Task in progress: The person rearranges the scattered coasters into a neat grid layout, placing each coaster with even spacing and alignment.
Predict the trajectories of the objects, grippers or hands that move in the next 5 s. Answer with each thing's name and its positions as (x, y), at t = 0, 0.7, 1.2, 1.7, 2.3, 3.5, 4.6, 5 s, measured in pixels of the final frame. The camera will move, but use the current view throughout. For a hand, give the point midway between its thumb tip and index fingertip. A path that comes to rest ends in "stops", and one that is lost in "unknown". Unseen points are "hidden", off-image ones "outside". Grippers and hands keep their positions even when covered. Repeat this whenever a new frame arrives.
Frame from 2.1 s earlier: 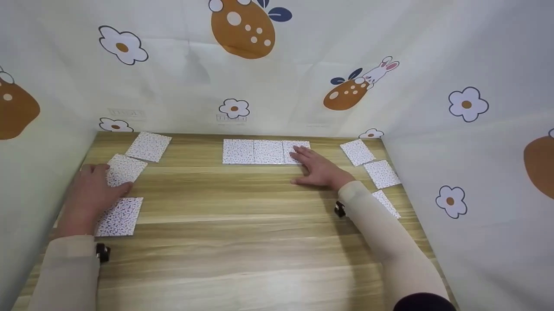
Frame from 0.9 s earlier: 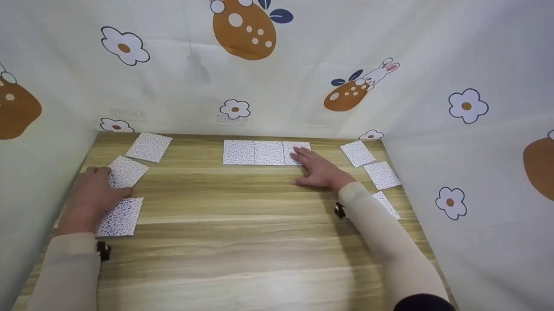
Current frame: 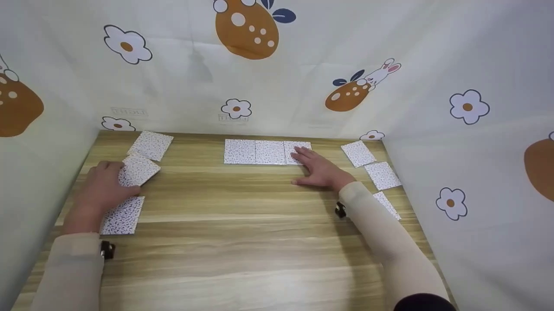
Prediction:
white speckled square coaster: (138, 171) (183, 173) (207, 175) (227, 179) (238, 178) stops
left hand: (128, 179) (174, 180) (198, 181) (219, 185) (229, 182) stops

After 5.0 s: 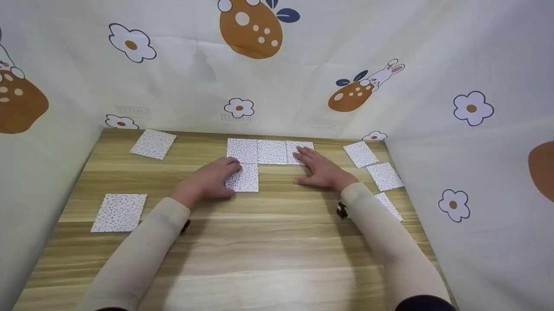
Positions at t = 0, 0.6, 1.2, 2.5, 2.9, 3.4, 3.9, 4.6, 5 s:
white speckled square coaster: (119, 213) (119, 213) (119, 213) (119, 213) (122, 211) (124, 211) (132, 203) (166, 181) (194, 176)
left hand: (234, 182) (222, 183) (156, 186) (112, 215) (115, 216) (117, 217) (125, 210) (160, 187) (186, 182)

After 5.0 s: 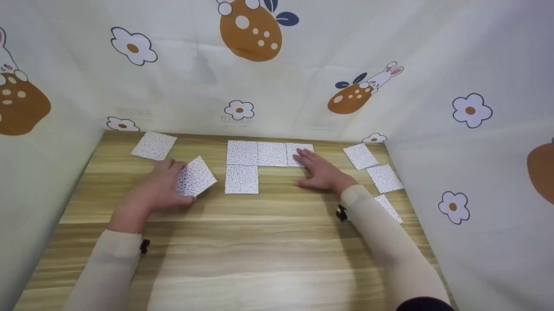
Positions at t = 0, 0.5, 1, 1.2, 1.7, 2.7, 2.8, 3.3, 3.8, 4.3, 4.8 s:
white speckled square coaster: (194, 178) (221, 175) (245, 176) (253, 176) (268, 176) (278, 179) stops
left hand: (186, 184) (213, 181) (237, 181) (245, 181) (260, 181) (270, 184) stops

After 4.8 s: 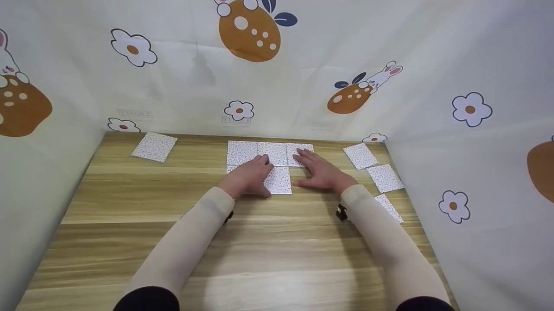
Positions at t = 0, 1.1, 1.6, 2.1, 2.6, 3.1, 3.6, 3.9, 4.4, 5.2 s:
white speckled square coaster: (383, 211) (383, 211) (383, 211) (383, 211) (383, 211) (383, 211) (383, 211) (381, 213) (380, 213) (358, 199)
left hand: (267, 185) (263, 180) (255, 179) stops
right hand: (291, 172) (291, 171) (303, 176) (307, 192) (319, 207) (352, 200) (377, 207) (380, 211) (378, 219) (354, 205)

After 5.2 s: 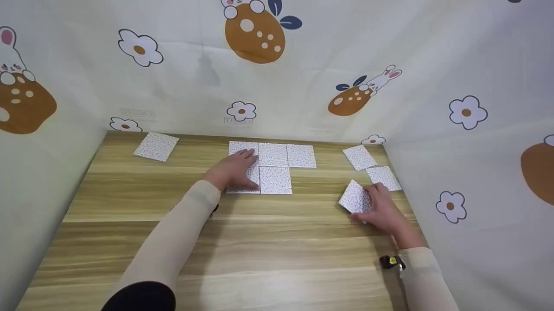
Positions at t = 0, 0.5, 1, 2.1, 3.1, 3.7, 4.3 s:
white speckled square coaster: (357, 200) (337, 188) (321, 184) (307, 181) stops
right hand: (354, 205) (334, 193) (317, 187) (305, 184) stops

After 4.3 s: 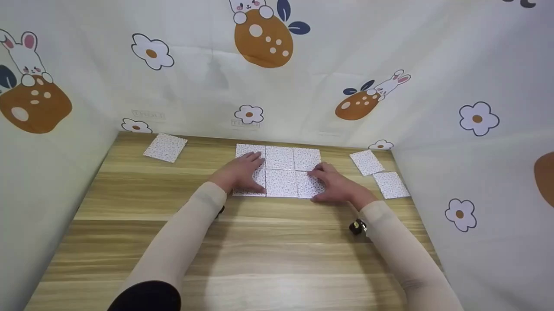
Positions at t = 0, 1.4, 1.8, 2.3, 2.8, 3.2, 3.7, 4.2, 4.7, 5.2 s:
white speckled square coaster: (390, 185) (390, 185) (391, 185) (389, 185) (389, 184) (379, 182) (356, 186) (336, 196) (322, 203) (317, 206)
right hand: (307, 189) (388, 184) (384, 186) (382, 187) (382, 188) (373, 186) (351, 192) (330, 203) (316, 211) (311, 214)

